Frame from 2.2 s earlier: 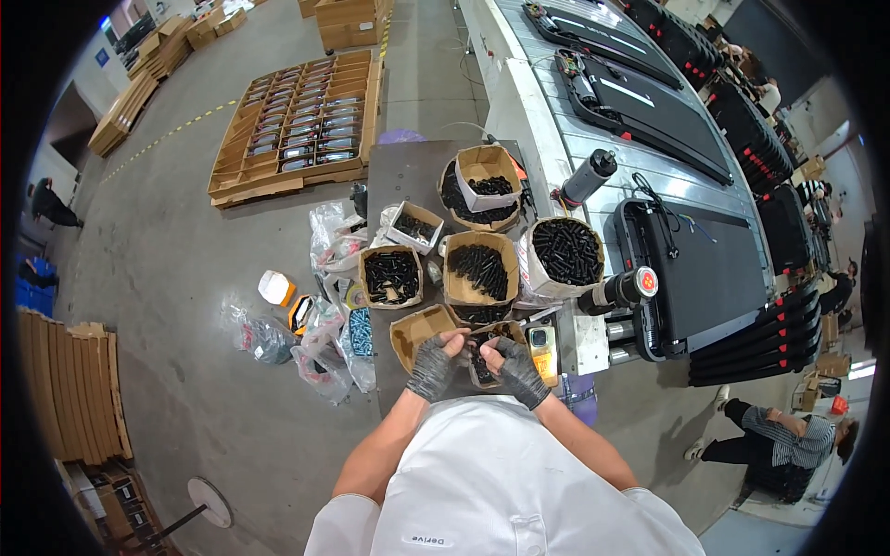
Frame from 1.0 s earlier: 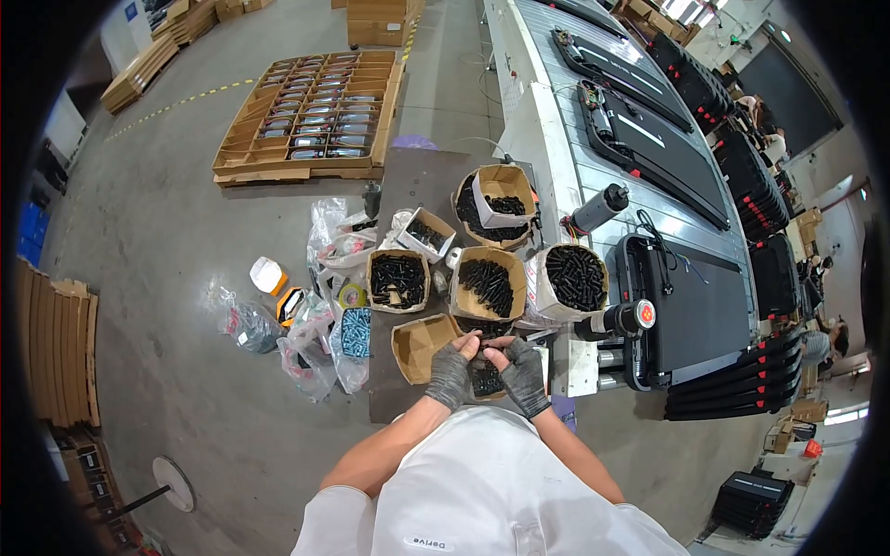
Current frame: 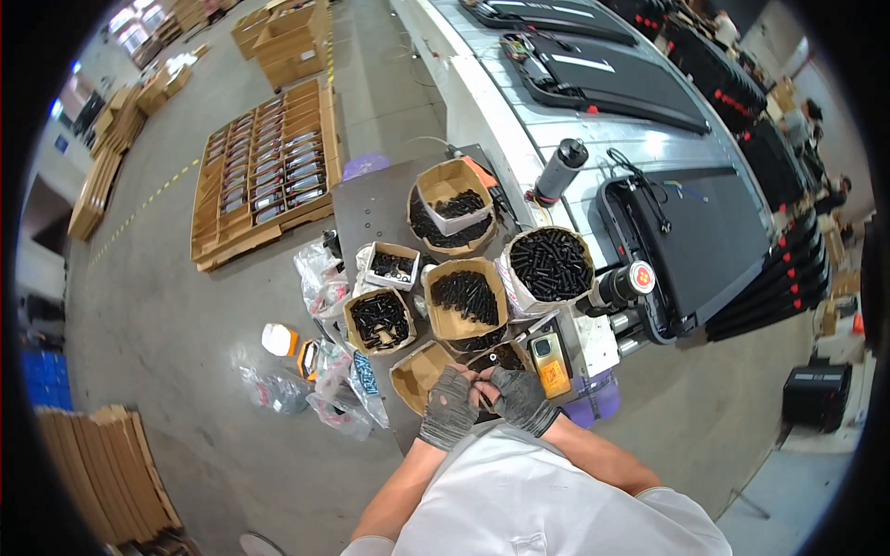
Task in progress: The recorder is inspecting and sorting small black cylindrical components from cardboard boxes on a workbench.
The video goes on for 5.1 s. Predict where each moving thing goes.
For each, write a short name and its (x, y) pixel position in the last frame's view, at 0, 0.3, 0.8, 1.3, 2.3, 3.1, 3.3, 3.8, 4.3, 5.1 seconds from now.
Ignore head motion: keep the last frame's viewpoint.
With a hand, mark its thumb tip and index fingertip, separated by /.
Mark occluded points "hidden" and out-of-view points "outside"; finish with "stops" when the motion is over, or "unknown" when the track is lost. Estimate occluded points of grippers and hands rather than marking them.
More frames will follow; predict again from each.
bunch of small black bolts: (476, 378) (475, 357) (462, 319) (478, 318) hidden hidden hidden hidden hidden hidden
bunch of small black bolts: hidden hidden hidden hidden hidden hidden hidden (381, 332) (479, 388) (490, 384)
left hand: (473, 388)/(474, 373) (471, 371)/(480, 347) (463, 325)/(472, 317) (474, 334)/(487, 330) (404, 343)/(402, 331) (412, 326)/(403, 320) (421, 328)/(411, 319) (381, 335)/(377, 325) (476, 387)/(474, 380) (482, 385)/(479, 377)
right hand: (480, 386)/(480, 379) (476, 368)/(477, 360) (514, 357)/(505, 360) (513, 368)/(504, 377) (503, 375)/(497, 383) (515, 369)/(508, 376) (518, 368)/(512, 376) (525, 367)/(511, 369) (518, 382)/(501, 372) (515, 381)/(504, 372)

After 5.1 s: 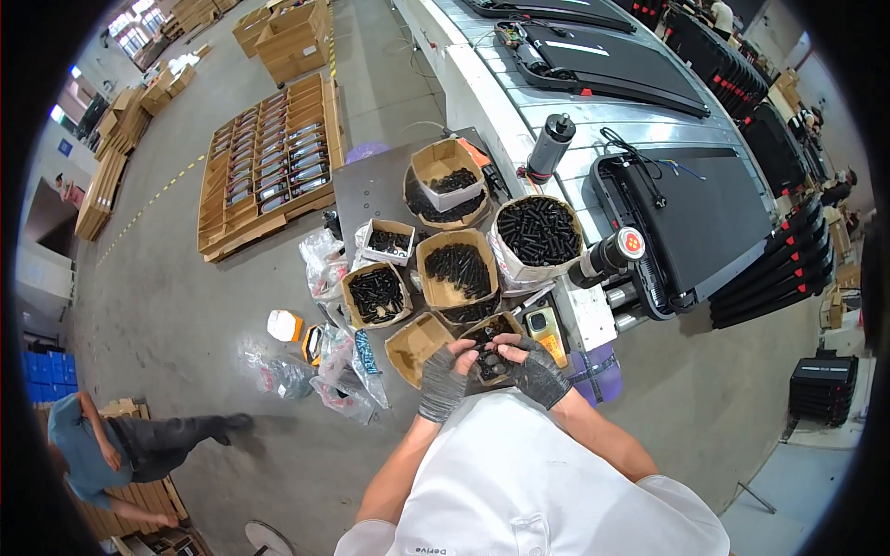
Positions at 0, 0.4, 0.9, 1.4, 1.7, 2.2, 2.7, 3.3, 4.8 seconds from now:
left hand: (473, 352)/(471, 344) (476, 351)/(475, 344) (475, 348)/(474, 340) (491, 329)/(493, 328) (589, 311)/(587, 310) (609, 293)/(610, 292) (602, 278)/(606, 277) (579, 280)/(585, 278) (462, 339)/(471, 336)
right hand: (506, 348)/(496, 340) (501, 352)/(494, 345) (500, 349)/(494, 345) (498, 339)/(492, 337) (511, 332)/(509, 319) (515, 336)/(505, 332) (523, 330)/(511, 328) (515, 352)/(496, 347) (532, 334)/(510, 334)

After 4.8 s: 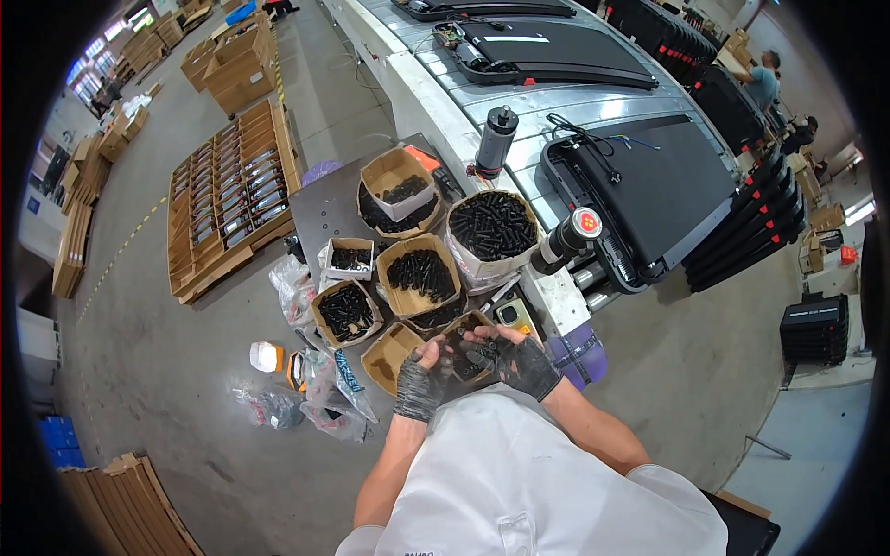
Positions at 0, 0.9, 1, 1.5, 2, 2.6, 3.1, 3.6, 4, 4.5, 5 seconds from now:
bunch of small black bolts: (448, 352) (457, 349) (457, 349) (456, 348) (454, 348) (424, 366) (435, 362) (446, 356) (449, 354) (445, 350) (436, 289)
left hand: (433, 345)/(442, 340) (445, 349)/(449, 340) (446, 349)/(449, 339) (450, 346)/(452, 338) (439, 344)/(447, 338) (414, 358)/(419, 353) (425, 355)/(432, 350) (438, 356)/(443, 351) (439, 356)/(446, 350) (440, 354)/(446, 346) (418, 352)/(415, 341)
right hand: (502, 329)/(479, 333) (488, 349)/(480, 333) (487, 346)/(481, 332) (477, 345)/(477, 339) (469, 347)/(467, 344) (467, 360)/(468, 350) (472, 356)/(479, 351) (466, 347)/(465, 351) (458, 349)/(461, 347) (449, 357)/(452, 346) (435, 294)/(438, 289)

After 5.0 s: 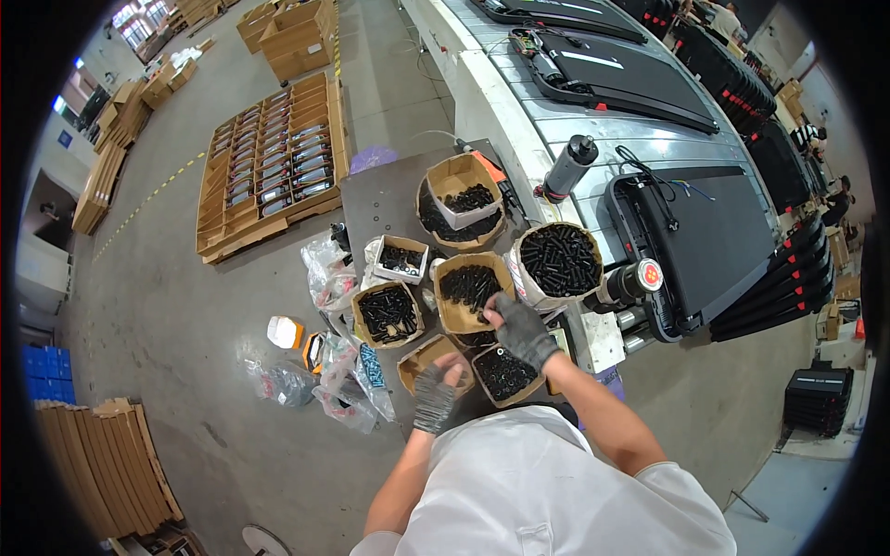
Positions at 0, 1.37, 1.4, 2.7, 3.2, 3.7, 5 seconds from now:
bunch of small black bolts: hidden hidden hidden (385, 324) (464, 362) (427, 355) (487, 375)
left hand: (460, 368)/(458, 355) (392, 331)/(394, 320) (395, 331)/(396, 321) (393, 328)/(387, 316) (473, 369)/(475, 352) (437, 354)/(434, 342) (485, 376)/(482, 365)
right hand: (489, 314)/(492, 309) (502, 362)/(500, 373) (504, 365)/(502, 375) (501, 373)/(496, 382) (475, 365)/(482, 356) (513, 356)/(515, 354) (523, 372)/(505, 363)

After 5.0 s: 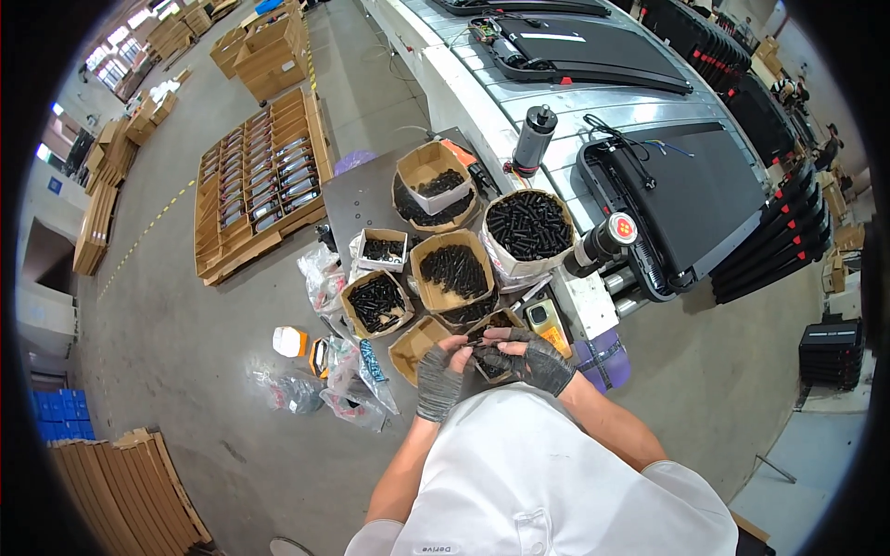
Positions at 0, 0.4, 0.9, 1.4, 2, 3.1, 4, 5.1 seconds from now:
bunch of small black bolts: (470, 349) (473, 350) (478, 343) (480, 344) (475, 348) (467, 352) (454, 373) (469, 359)
left hand: (468, 349)/(464, 340) (467, 352)/(463, 344) (473, 349)/(469, 341) (471, 346)/(469, 339) (465, 348)/(469, 343) (458, 347)/(466, 345) (444, 361)/(451, 359) (462, 353)/(469, 352)

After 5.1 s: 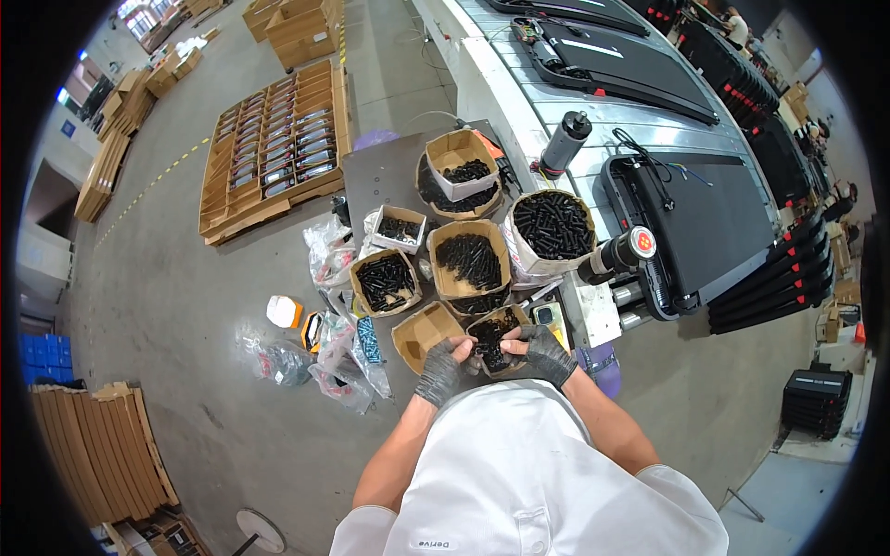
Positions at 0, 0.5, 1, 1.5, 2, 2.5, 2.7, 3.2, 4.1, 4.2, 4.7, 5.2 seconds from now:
bunch of small black bolts: (474, 349) (482, 347) (461, 351) (458, 354) (467, 341) (470, 330) (471, 329) (475, 325) (459, 261) (460, 259) hidden hidden
left hand: (469, 342)/(475, 342) (475, 342)/(480, 343) (454, 340)/(461, 340) (451, 342)/(458, 341) (456, 333)/(462, 331) (462, 330)/(467, 325) (463, 331)/(465, 321) (477, 338)/(473, 316) (405, 342)/(406, 334) (405, 339)/(406, 332) (390, 306)/(391, 294) (403, 302)/(402, 299)
right hand: (504, 343)/(502, 345) (494, 339)/(494, 337) (501, 349)/(499, 342) (495, 354)/(495, 348) (483, 342)/(482, 345) (480, 335)/(482, 323) (481, 331)/(481, 321) (487, 332)/(484, 321) (461, 267)/(457, 262) (463, 264)/(458, 258) (485, 317)/(483, 310) (503, 352)/(503, 347)

